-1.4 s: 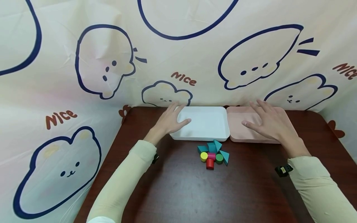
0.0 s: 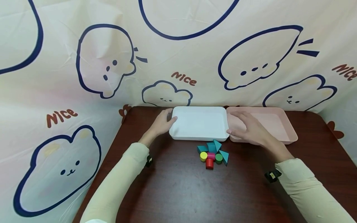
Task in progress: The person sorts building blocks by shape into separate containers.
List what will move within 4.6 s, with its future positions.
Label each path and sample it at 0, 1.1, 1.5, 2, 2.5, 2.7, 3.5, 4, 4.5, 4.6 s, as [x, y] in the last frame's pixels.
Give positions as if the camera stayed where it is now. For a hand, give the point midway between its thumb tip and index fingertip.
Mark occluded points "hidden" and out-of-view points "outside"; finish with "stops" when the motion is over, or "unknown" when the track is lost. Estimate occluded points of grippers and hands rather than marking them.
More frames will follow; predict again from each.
right hand: [226, 121] [206, 134] [203, 137] [200, 141] [197, 145] [196, 147] [194, 149] stops

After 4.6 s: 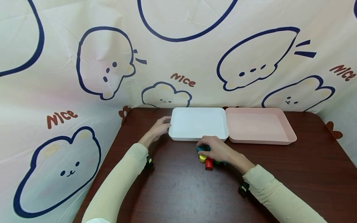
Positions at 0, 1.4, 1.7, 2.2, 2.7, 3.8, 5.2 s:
teal triangular block: [200, 149] [200, 149] [200, 149] [200, 148] [200, 148] [202, 138] [210, 131]
right hand: [194, 151] [193, 150] [193, 150] [193, 151] [193, 150] [196, 138] [203, 131]

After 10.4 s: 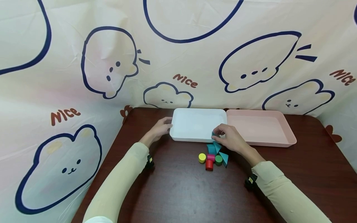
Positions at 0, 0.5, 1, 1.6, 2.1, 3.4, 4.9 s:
right hand: [209, 136] [209, 138] [211, 140] [212, 145] [213, 148] stops

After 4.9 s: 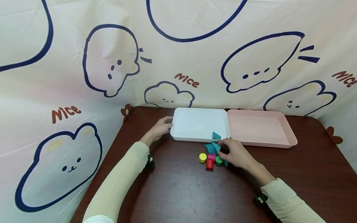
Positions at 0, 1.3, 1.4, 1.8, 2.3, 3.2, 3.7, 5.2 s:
teal triangular block: [216, 147] [217, 148] [216, 148] [217, 148] [217, 148] [217, 146] [217, 144] [219, 133]
right hand: [214, 149] [215, 149] [215, 149] [214, 149] [214, 149] [215, 146] [215, 145] [217, 133]

